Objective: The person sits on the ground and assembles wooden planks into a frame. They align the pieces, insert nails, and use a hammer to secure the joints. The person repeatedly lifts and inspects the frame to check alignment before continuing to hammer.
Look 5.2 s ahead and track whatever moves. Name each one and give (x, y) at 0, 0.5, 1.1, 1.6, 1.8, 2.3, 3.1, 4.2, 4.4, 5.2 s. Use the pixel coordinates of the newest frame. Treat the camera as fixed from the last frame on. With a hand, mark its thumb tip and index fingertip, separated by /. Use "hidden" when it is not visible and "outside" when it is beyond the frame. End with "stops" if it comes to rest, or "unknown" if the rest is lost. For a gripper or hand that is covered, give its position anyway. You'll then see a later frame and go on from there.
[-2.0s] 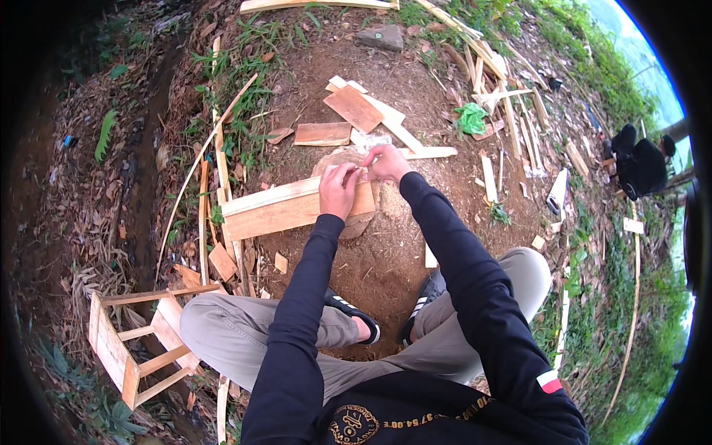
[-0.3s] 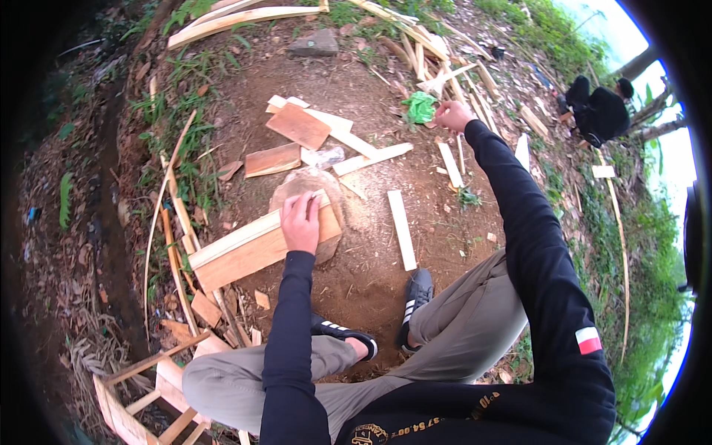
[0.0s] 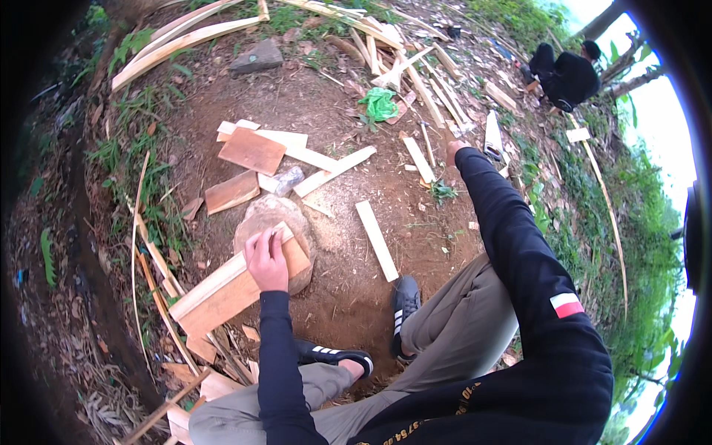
wooden-handled hammer: (427, 141) (436, 141) (440, 135) (373, 176) (363, 239) (311, 243) (295, 241) stops
wide wooden plank: (240, 291) (253, 275) (250, 277) (239, 290) stops
narrow wooden strip: (228, 273) (243, 257) (242, 258) (227, 271) stops
left hand: (278, 237)/(271, 234) (277, 241)/(273, 237) (282, 238)/(276, 233) (285, 228)/(279, 225) (283, 227)/(278, 223) (284, 224)/(278, 221) (286, 225)/(280, 219) (287, 228)/(282, 227) stops
right hand: (451, 156)/(453, 155) (442, 167)/(444, 166) (441, 156)/(442, 160) (378, 207)/(378, 240) (360, 263)/(367, 281) (333, 263)/(337, 261) (330, 255)/(347, 252) (332, 254)/(341, 246) (333, 253)/(345, 248) (333, 251)/(348, 247)

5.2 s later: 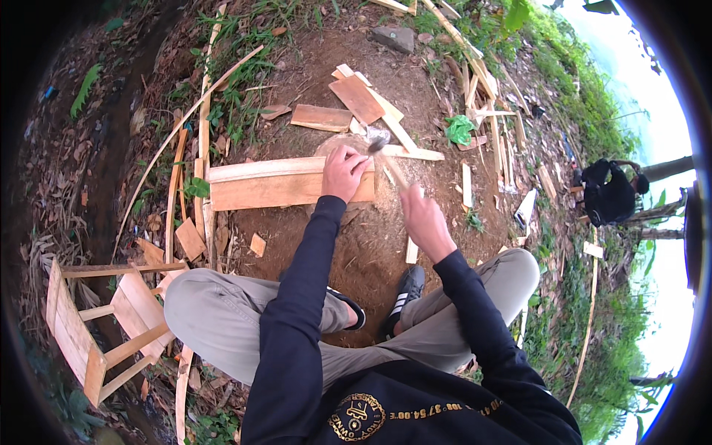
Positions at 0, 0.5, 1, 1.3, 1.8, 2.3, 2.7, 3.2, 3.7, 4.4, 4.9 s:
wooden-handled hammer: (394, 168) (422, 150) (411, 162) (395, 170) (405, 155) (398, 169) (405, 151) (397, 171) (405, 146) (453, 141) (469, 152)
wide wooden plank: (293, 189) (293, 189) (291, 188) (290, 189) (293, 188) (291, 189) (292, 187) (291, 189) (291, 186) (296, 188) (309, 195)
narrow wooden strip: (290, 166) (292, 166) (290, 165) (289, 167) (291, 166) (290, 167) (290, 165) (289, 167) (289, 164) (294, 167) (295, 180)
left hand: (368, 163)/(364, 160) (366, 166)/(367, 158) (372, 176)/(365, 157) (365, 164)/(364, 159) (366, 164)/(364, 160) (367, 165)/(365, 162) (367, 165)/(366, 162) (367, 165)/(365, 163) (367, 165)/(366, 161) (353, 148)/(351, 139) (264, 116)/(288, 115)
right hand: (403, 195)/(414, 199) (429, 175)/(437, 175) (421, 188)/(428, 181) (411, 194)/(418, 191) (413, 189)/(423, 192) (410, 193)/(422, 196) (415, 183)/(425, 188) (409, 194)/(420, 197) (411, 184)/(422, 186) (462, 153)/(454, 175) (464, 160)/(453, 176)

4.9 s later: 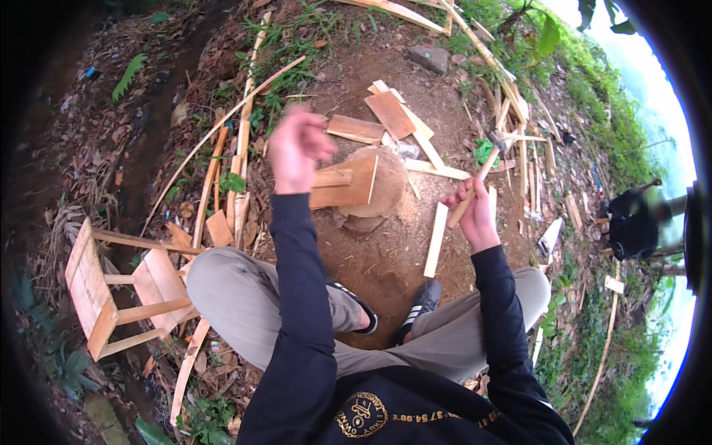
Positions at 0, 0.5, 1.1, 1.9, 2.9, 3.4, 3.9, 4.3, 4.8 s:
wooden-handled hammer: (486, 167) (455, 172) (417, 173) (417, 169) (428, 155) (427, 154) (432, 154) (429, 155) (465, 155)
wide wooden plank: (332, 194) (324, 191) (332, 194) (327, 197) (336, 195) (333, 195) (337, 194) (335, 195) (351, 165)
narrow wooden strip: (320, 179) (306, 181) (311, 172) (327, 176) (333, 173) (329, 174) (334, 173) (331, 174) (353, 145)
left hand: (296, 120)/(318, 121) (330, 164)/(329, 168) (370, 169)/(358, 168) (389, 180)/(380, 164) (253, 165)/(242, 168) (253, 171)/(253, 178) (255, 165)/(256, 177) (248, 170)/(255, 179) (268, 128)/(272, 123)
right hand: (481, 174)/(470, 189) (446, 183)/(442, 195) (402, 203)/(418, 202) (391, 204)/(412, 203) (401, 175)/(409, 174) (400, 175)/(409, 175) (403, 174)/(411, 174) (401, 176)/(411, 178) (436, 169)/(449, 169)

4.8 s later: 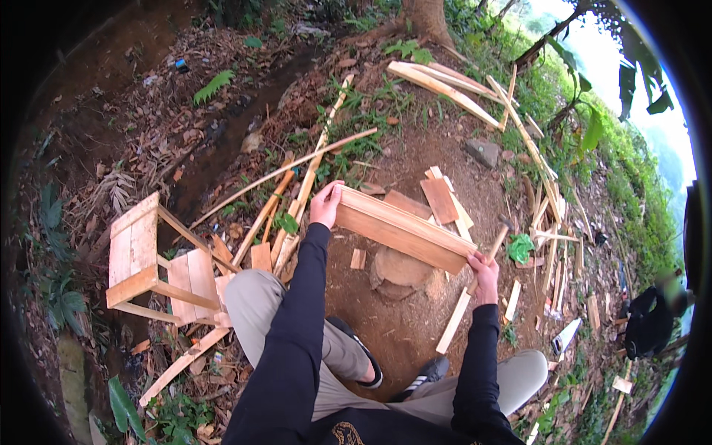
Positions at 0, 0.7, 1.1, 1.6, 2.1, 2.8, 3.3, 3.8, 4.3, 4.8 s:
wooden-handled hammer: (495, 246) (539, 255) (576, 256) (604, 264) (586, 260) (597, 264) (488, 274) (447, 311) stops
wide wooden plank: (398, 237) (412, 222) (415, 223) (434, 235) (423, 263) (429, 262) (372, 262) (374, 265) (407, 227) (420, 242)
narrow wooden strip: (404, 220) (421, 194) (424, 197) (443, 209) (422, 237) (427, 237) (371, 244) (377, 248) (412, 204) (425, 224)
left hand: (338, 186)/(342, 183) (341, 164)/(335, 137) (317, 159)/(310, 134) (374, 173)/(357, 122) (461, 255)/(469, 224) (463, 254)/(470, 226) (411, 248)/(407, 229) (416, 263)/(416, 246) (448, 234)/(466, 210) (440, 254)/(466, 224)
right hand: (469, 256)/(480, 258) (507, 245)/(519, 258) (521, 247)/(532, 263) (524, 249)/(539, 269) (506, 254)/(524, 272) (509, 253)/(528, 276) (463, 281)/(466, 288) (455, 272)/(456, 273) (517, 228)/(479, 216) (529, 257)/(485, 236)

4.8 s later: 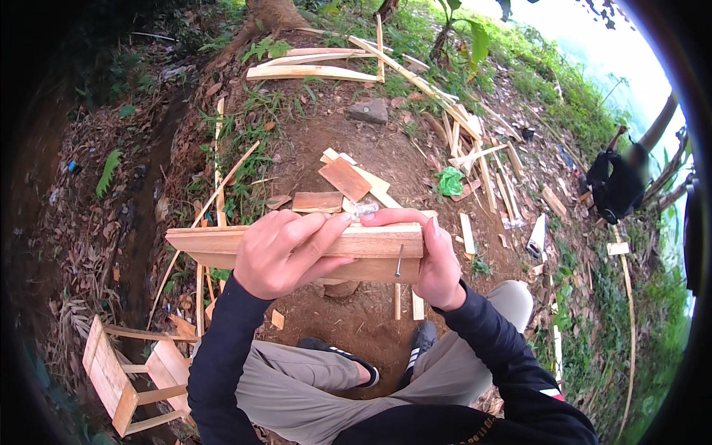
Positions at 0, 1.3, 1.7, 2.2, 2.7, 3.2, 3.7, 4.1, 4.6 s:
wide wooden plank: (303, 263) (306, 257) (310, 250) (325, 242) (335, 219) (346, 215) (346, 229) (282, 305) (317, 240)
narrow wooden strip: (298, 241) (304, 243) (308, 233) (323, 230) (338, 188) (346, 181) (339, 224) (278, 320) (318, 250)
left hand: (339, 256)/(342, 218) (344, 258)/(355, 224) (338, 251)/(332, 200) (299, 223)/(267, 175) (211, 199)/(160, 154) (209, 201)/(154, 151) (167, 205)/(171, 164) (163, 198)/(152, 193) (159, 199)/(162, 179)
right hand: (433, 218)/(372, 219) (417, 248)/(388, 222) (445, 249)/(419, 215) (490, 292)/(459, 236) (565, 219)/(533, 191) (603, 238)/(577, 201) (613, 322)/(603, 266) (589, 423)/(604, 407) (598, 358)/(591, 293)

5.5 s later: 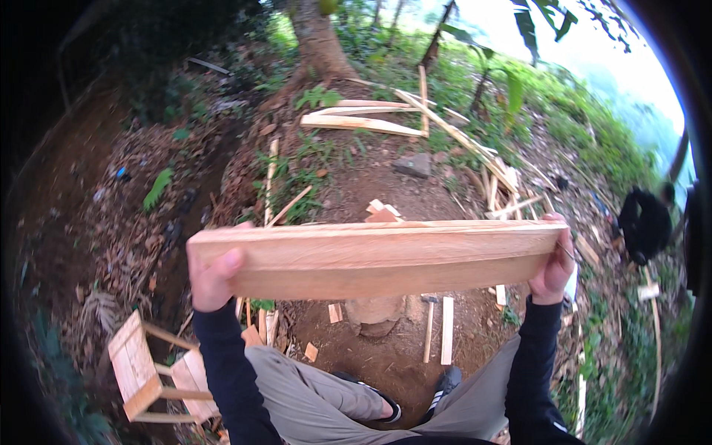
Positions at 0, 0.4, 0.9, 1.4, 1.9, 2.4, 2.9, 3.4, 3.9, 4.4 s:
wide wooden plank: (384, 276) (410, 288) (358, 296) (339, 309) (339, 266) (332, 255) (352, 271) (387, 276) (382, 263) (363, 289)
narrow wooden strip: (384, 247) (409, 262) (360, 275) (341, 301) (338, 273) (330, 262) (352, 278) (386, 282) (382, 270) (360, 272)
left hand: (237, 252)/(224, 224) (208, 256)/(215, 234) (201, 247)/(212, 242) (222, 282)/(236, 255) (243, 288)/(232, 185) (361, 309)/(348, 239) (394, 303)/(409, 257) (374, 291)/(370, 275) (335, 279)/(326, 261) (374, 287)/(366, 262)
right hand: (568, 233)/(550, 214) (572, 254)/(553, 231) (525, 291)/(516, 267) (438, 323)/(447, 309) (445, 290)/(456, 270) (456, 292)/(470, 269) (441, 300)/(454, 279) (479, 266)/(475, 241) (454, 269)/(450, 246) (426, 260)/(416, 266)

